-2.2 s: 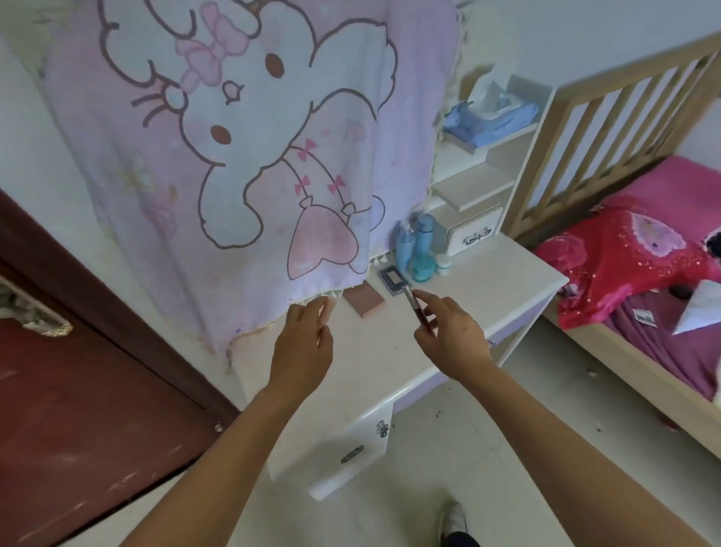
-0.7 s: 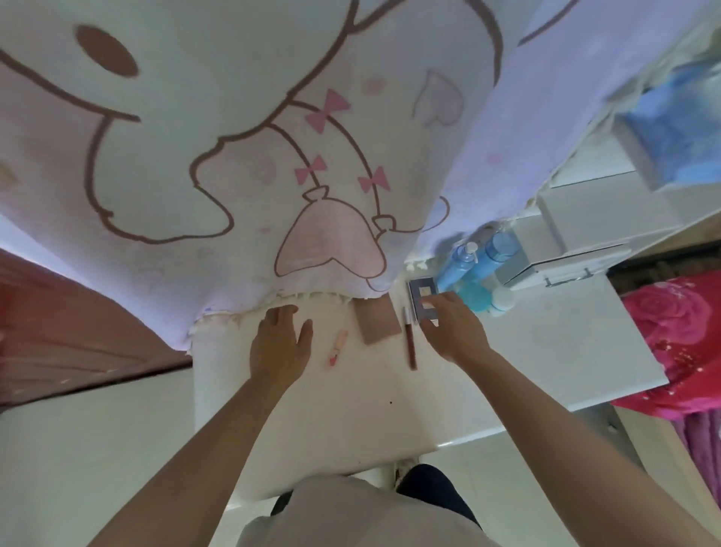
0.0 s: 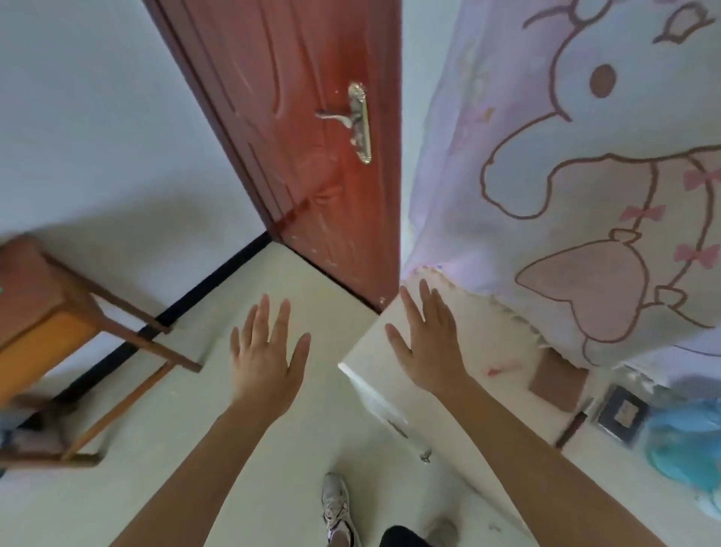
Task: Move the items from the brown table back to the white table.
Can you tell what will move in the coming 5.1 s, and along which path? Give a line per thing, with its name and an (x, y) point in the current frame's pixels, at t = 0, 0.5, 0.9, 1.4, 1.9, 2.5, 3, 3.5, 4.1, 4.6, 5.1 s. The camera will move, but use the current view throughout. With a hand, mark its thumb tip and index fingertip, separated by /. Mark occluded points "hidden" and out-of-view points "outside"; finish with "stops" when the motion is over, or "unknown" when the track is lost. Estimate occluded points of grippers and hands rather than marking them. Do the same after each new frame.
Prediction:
teal wide-tooth comb: hidden outside outside outside outside outside outside outside (33, 317) (237, 464) (469, 374)
left hand: (304, 335)/(283, 301) outside outside outside outside outside outside outside (22, 321)/(32, 310) (215, 460)/(240, 458) (472, 374)/(488, 357)
right hand: (391, 326)/(405, 289) (26, 349)/(30, 297) outside outside outside outside outside outside (73, 440)/(85, 415) outside outside/(567, 536)

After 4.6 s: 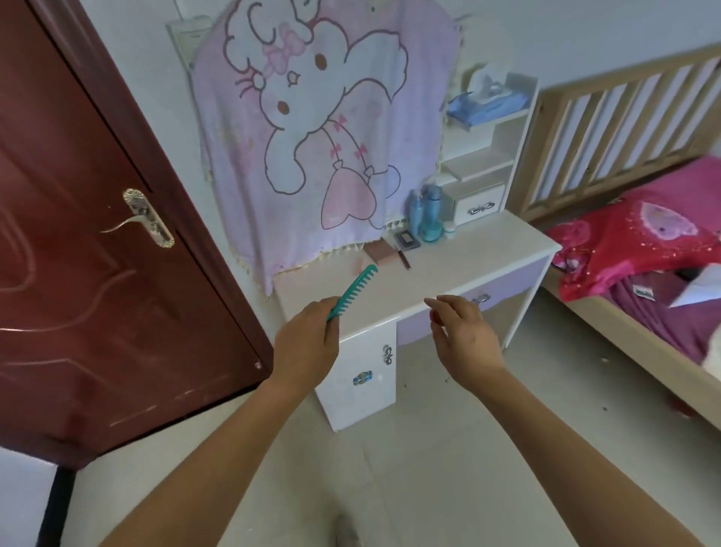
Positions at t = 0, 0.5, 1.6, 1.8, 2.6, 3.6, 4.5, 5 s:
teal wide-tooth comb: (340, 307) (357, 245) (349, 281) stops
left hand: (332, 316)/(339, 300) (358, 240)/(354, 230) (347, 282)/(338, 281) (344, 275)/(334, 277) (209, 378)/(167, 395) unknown
right hand: (439, 325)/(433, 303) (438, 252)/(432, 239) (389, 275)/(378, 270) (384, 259)/(377, 255) (230, 322)/(207, 318) outside outside outside

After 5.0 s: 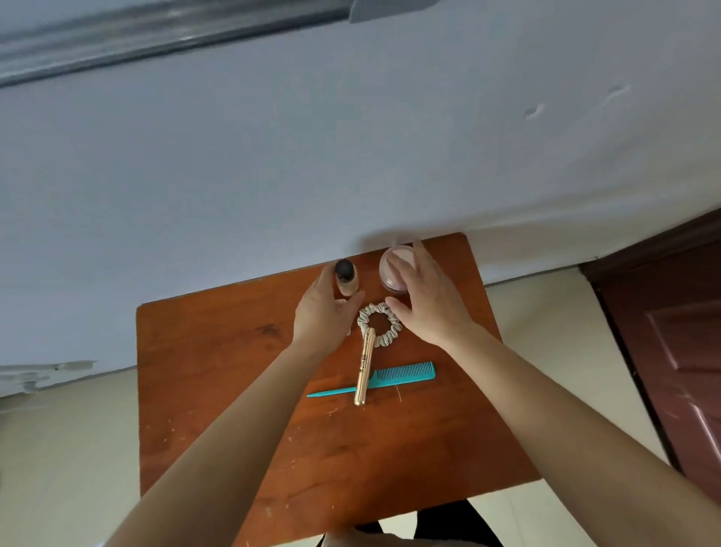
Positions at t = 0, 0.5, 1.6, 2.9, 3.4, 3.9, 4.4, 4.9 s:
foundation bottle with black cap: (346, 277) (328, 265) hidden hidden hidden outside outside outside
round pink powder jar: (398, 270) (440, 283) hidden hidden hidden outside hidden hidden
left hand: (362, 288)/(341, 263) (346, 274)/(326, 259) unknown
right hand: (386, 298)/(392, 253) (424, 306)/(438, 266) unknown

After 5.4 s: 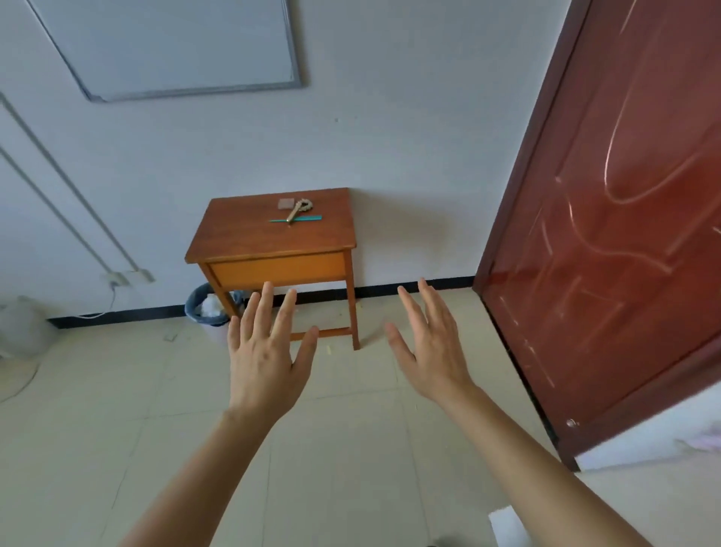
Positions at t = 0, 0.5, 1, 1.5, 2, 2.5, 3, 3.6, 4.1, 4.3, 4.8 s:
square pink compact: (286, 203) (286, 203) (286, 203) (286, 203) (288, 201) (279, 184) (290, 166) (361, 199) (436, 398) (528, 490) outside
cream scrunchie: (304, 205) (304, 205) (304, 205) (304, 205) (303, 202) (308, 176) (314, 173) (359, 241) (404, 489) outside outside
left hand: (311, 328)/(289, 292) (296, 194)/(284, 178) (264, 156)/(254, 143) (268, 182)/(266, 172) (289, 206)/(292, 195) (276, 192)/(280, 177) (289, 172)/(295, 163) (355, 209)/(375, 203) (422, 402)/(462, 402) (508, 498)/(562, 506) outside
right hand: (390, 322)/(403, 286) (337, 203)/(345, 184) (304, 167)/(308, 150) (304, 186)/(310, 175) (302, 209)/(304, 203) (305, 187)/(309, 181) (320, 178)/(323, 173) (371, 255)/(378, 250) (424, 528)/(427, 512) outside outside

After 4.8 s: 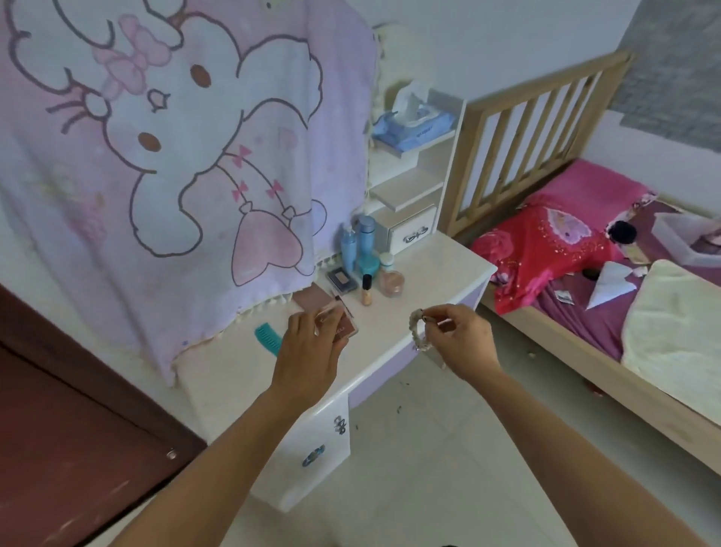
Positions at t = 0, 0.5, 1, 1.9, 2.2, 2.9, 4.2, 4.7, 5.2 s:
square pink compact: (337, 323) (372, 278) (365, 318) (354, 317) stops
cream scrunchie: (420, 329) (422, 257) (408, 258) (406, 271) stops
left hand: (340, 339)/(335, 311) (377, 283)/(371, 269) (372, 329)/(361, 312) (338, 286)/(321, 275) (315, 291)/(284, 290) unknown
right hand: (430, 322)/(423, 317) (428, 251)/(423, 248) (413, 252)/(407, 247) (395, 240)/(389, 237) (348, 240)/(333, 233) outside unknown

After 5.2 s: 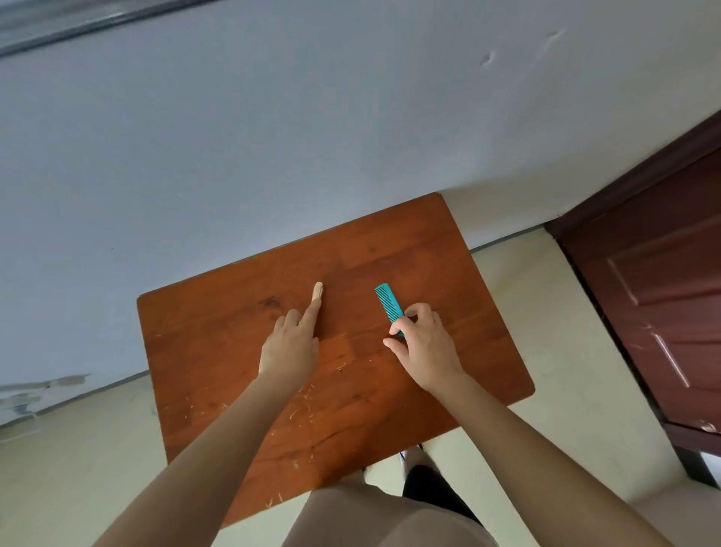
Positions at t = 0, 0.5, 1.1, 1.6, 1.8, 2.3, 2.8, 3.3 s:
long gold hair clip: (315, 302) (320, 272) (636, 341) outside outside outside outside outside
teal rat-tail comb: (397, 318) (416, 281) outside outside outside outside outside outside
left hand: (317, 332)/(313, 291) (305, 307)/(308, 260) (561, 359)/(598, 336) outside outside outside outside outside
right hand: (386, 340)/(393, 328) (417, 290)/(417, 270) outside outside outside outside outside outside

